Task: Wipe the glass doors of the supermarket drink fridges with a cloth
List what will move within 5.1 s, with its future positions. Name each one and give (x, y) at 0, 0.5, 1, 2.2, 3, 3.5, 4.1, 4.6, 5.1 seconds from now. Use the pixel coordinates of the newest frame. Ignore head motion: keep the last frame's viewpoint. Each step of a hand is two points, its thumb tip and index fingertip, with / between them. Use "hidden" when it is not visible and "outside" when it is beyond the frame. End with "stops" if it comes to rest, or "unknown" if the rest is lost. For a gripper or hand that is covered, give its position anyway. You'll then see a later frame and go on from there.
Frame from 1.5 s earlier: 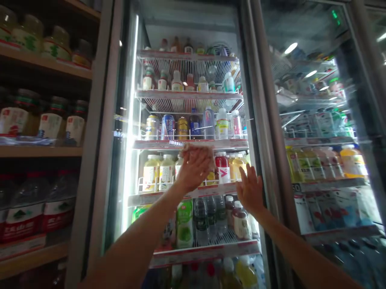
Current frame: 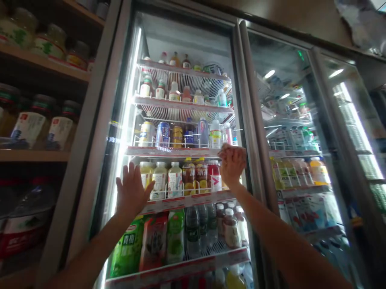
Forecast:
beige cleaning cloth: (233, 155) (198, 152) (183, 142) (149, 203) (206, 181) (245, 187) (211, 207) (183, 205) (166, 208)
left hand: (152, 181)/(138, 165) (152, 181)/(137, 165) (140, 185)/(132, 169) (116, 224)/(114, 206) (167, 227)/(167, 208) (179, 225)/(173, 205) (174, 235)/(175, 215) (148, 247)/(150, 225) (171, 232)/(169, 210)
right hand: (223, 160)/(225, 150) (201, 158)/(200, 147) (175, 153)/(175, 142) (146, 222)/(139, 213) (201, 204)/(196, 193) (238, 204)/(238, 189) (208, 223)/(201, 211) (182, 229)/(174, 216) (167, 234)/(158, 220)

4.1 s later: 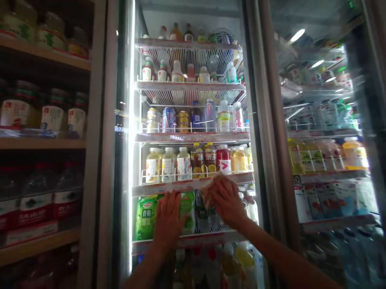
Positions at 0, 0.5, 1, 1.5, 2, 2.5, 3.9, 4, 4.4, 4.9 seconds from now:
beige cleaning cloth: (217, 189) (190, 186) (173, 188) (128, 188) (180, 187) (175, 175) (257, 198) (254, 224) (224, 220) (185, 187)
left hand: (182, 211)/(182, 194) (160, 219)/(160, 201) (178, 208)/(175, 189) (143, 193)/(135, 179) (178, 196)/(179, 180) (188, 185)/(188, 170) (259, 209)/(267, 199) (255, 228)/(266, 220) (225, 230)/(234, 220) (191, 213)/(198, 199)
right hand: (214, 203)/(207, 192) (189, 207)/(181, 195) (176, 210)/(167, 197) (206, 200)/(200, 185) (221, 195)/(216, 181) (235, 200)/(232, 184) (280, 212)/(280, 194) (281, 216)/(278, 198) (252, 218)/(244, 201) (227, 222)/(218, 210)

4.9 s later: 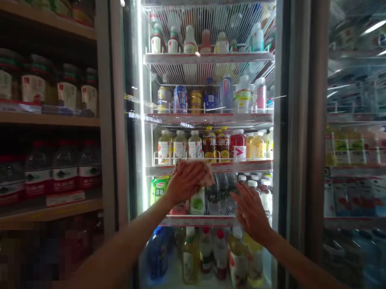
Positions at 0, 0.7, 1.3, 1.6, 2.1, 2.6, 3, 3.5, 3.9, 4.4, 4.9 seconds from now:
beige cleaning cloth: (196, 172) (140, 168) (164, 192) (150, 173) (160, 208) (204, 219) (229, 207) (273, 190) (279, 199) (228, 236) (203, 205)
left hand: (202, 197)/(209, 185) (159, 184)/(158, 169) (169, 204)/(172, 188) (125, 214)/(119, 195) (134, 226)/(132, 209) (170, 221)/(170, 204) (190, 227)/(195, 209) (205, 232)/(211, 213) (206, 236)/(211, 217) (191, 239)/(196, 220) (169, 233)/(171, 213)
right hand: (240, 210)/(230, 197) (217, 210)/(205, 199) (175, 213)/(162, 202) (141, 198)/(135, 187) (160, 222)/(149, 212) (203, 229)/(190, 218) (226, 222)/(217, 209) (266, 216)/(265, 200) (270, 224)/(273, 209) (231, 241)/(220, 227) (200, 233)/(189, 219)

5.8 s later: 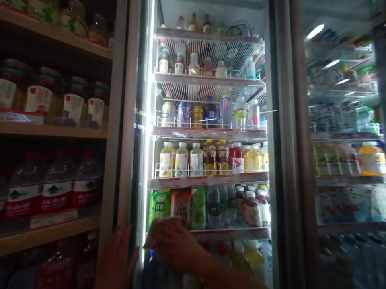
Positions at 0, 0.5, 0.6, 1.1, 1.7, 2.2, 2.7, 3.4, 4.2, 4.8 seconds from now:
beige cleaning cloth: (162, 231) (254, 182) (263, 203) (267, 186) (228, 160) (247, 135) (225, 132) (174, 145) (145, 208) (192, 176)
left hand: (135, 246)/(131, 224) (176, 212)/(173, 194) (179, 210)/(176, 192) (179, 195)/(172, 178) (176, 168)/(170, 154) (164, 162)/(157, 150) (163, 165)/(154, 151) (137, 167)/(131, 152) (131, 168)/(125, 151) (153, 189)/(149, 174)
right hand: (158, 249)/(151, 239) (249, 203)/(244, 189) (256, 208)/(252, 194) (261, 192)/(258, 179) (232, 165)/(228, 154) (230, 145)/(228, 135) (217, 146)/(216, 136) (169, 158)/(166, 148) (147, 210)/(140, 205) (187, 200)/(181, 191)

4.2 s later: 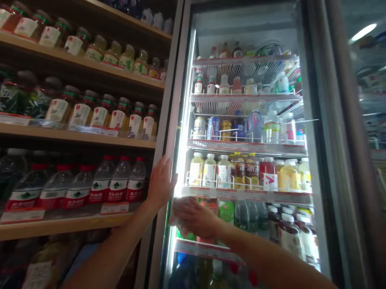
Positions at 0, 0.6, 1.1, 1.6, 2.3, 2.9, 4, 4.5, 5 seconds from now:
beige cleaning cloth: (183, 210) (224, 187) (253, 211) (304, 181) (302, 211) (250, 207) (227, 206) (228, 200) (228, 201)
left hand: (175, 173)/(171, 158) (190, 194)/(186, 179) (218, 203)/(217, 186) (227, 205)/(224, 187) (227, 211)/(225, 194) (222, 213)/(224, 197) (234, 212)/(235, 200) (232, 207)/(239, 196) (236, 207)/(241, 196)
right hand: (185, 213)/(178, 208) (220, 210)/(215, 200) (251, 220)/(242, 208) (295, 205)/(289, 190) (292, 227)/(285, 211) (251, 216)/(242, 204) (287, 222)/(289, 205) stops

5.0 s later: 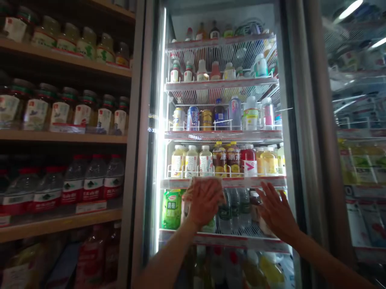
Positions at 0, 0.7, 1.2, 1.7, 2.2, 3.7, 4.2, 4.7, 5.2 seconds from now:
beige cleaning cloth: (203, 191) (172, 160) (167, 149) (196, 154) (177, 153) (280, 203) (275, 188) (269, 231) (236, 226)
left hand: (211, 197)/(215, 185) (193, 169)/(192, 157) (190, 154)/(185, 142) (214, 165)/(216, 152) (202, 158)/(199, 144) (291, 217)/(302, 208) (291, 223)/(302, 212) (277, 253)/(291, 242) (239, 246)/(251, 239)
right hand: (260, 205)/(257, 190) (266, 199)/(264, 182) (277, 192)/(278, 174) (282, 194)/(284, 176) (284, 197)/(287, 180) (324, 215)/(319, 194) (322, 222)/(313, 201) (313, 247)/(301, 224) (286, 255)/(272, 234)

